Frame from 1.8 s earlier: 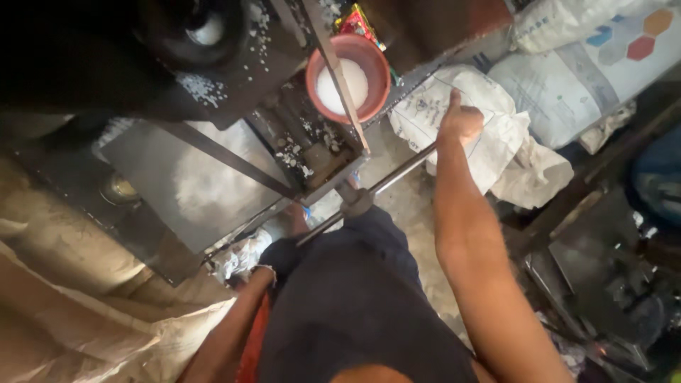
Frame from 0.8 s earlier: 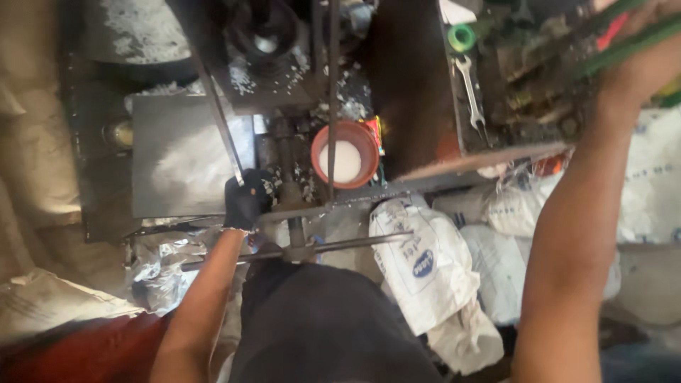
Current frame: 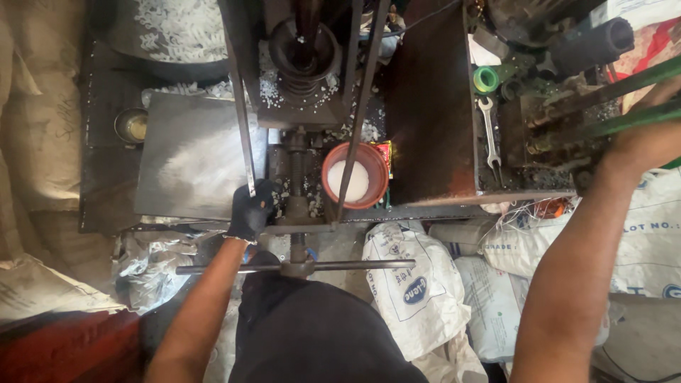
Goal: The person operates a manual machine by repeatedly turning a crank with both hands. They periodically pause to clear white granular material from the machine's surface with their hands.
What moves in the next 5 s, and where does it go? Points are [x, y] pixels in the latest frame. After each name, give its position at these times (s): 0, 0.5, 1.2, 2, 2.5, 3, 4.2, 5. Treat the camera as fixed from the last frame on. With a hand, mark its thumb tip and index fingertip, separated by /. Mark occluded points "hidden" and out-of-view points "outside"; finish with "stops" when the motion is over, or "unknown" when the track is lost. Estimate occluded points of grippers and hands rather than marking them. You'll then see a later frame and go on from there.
left hand: [270, 182]/[277, 189] [270, 191]/[277, 190] [268, 184]/[276, 189] [266, 189]/[272, 186] [264, 182]/[271, 178] [225, 257]/[224, 241] [234, 256]/[231, 250] [197, 198]/[205, 196]
right hand: [671, 85]/[652, 92] [672, 91]/[658, 101] [673, 94]/[658, 101] [669, 105]/[651, 101] [637, 131]/[638, 144] [660, 159]/[638, 174] [395, 266]/[375, 278] [195, 235]/[198, 238]

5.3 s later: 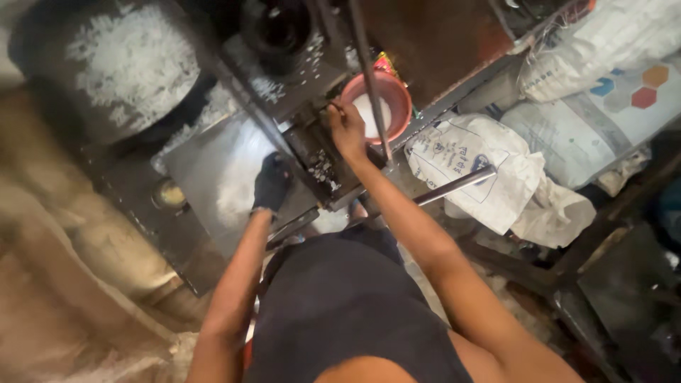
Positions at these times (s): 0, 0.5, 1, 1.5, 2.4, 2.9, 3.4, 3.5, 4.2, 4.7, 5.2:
small steel mold block: hidden hidden [240, 159] [228, 190] [231, 196] [230, 200] [233, 190] [229, 194] [238, 188] [231, 201] [235, 188]
left hand: [284, 170]/[281, 158] [286, 128]/[268, 111] [252, 177]/[221, 163] [239, 202]/[209, 189] [211, 221]/[216, 215] [242, 251]/[233, 236] [270, 173]/[262, 161] [271, 158]/[261, 142] [242, 178]/[235, 168] [234, 200]/[227, 182] [256, 203]/[228, 163]
right hand: [331, 109]/[333, 109] [324, 99]/[320, 103] [313, 96]/[310, 91] [315, 113]/[318, 102] [249, 222]/[253, 185] [244, 225]/[249, 176] [316, 184]/[317, 178] [327, 166]/[329, 161] [329, 163]/[333, 155] [324, 162]/[329, 162] [320, 160]/[326, 159]

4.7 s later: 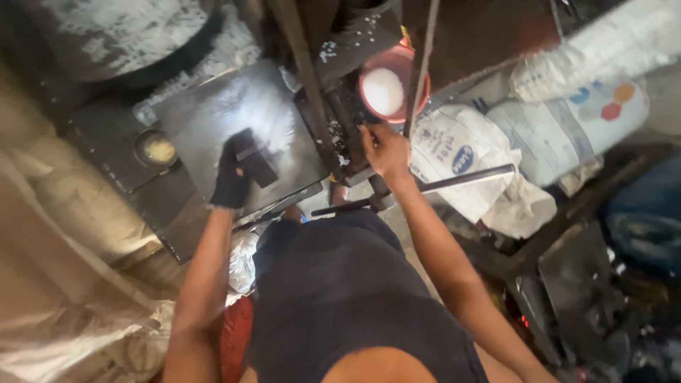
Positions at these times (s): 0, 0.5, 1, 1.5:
small steel mold block: [253, 157] [273, 142] [279, 149] [247, 156]
left hand: [257, 157]/[248, 137] [290, 162]/[267, 114] [284, 170]/[272, 124] [231, 139]/[225, 129]
right hand: [363, 128]/[367, 128] [361, 125]/[366, 125] [363, 130]/[366, 125] [274, 170]/[274, 167]

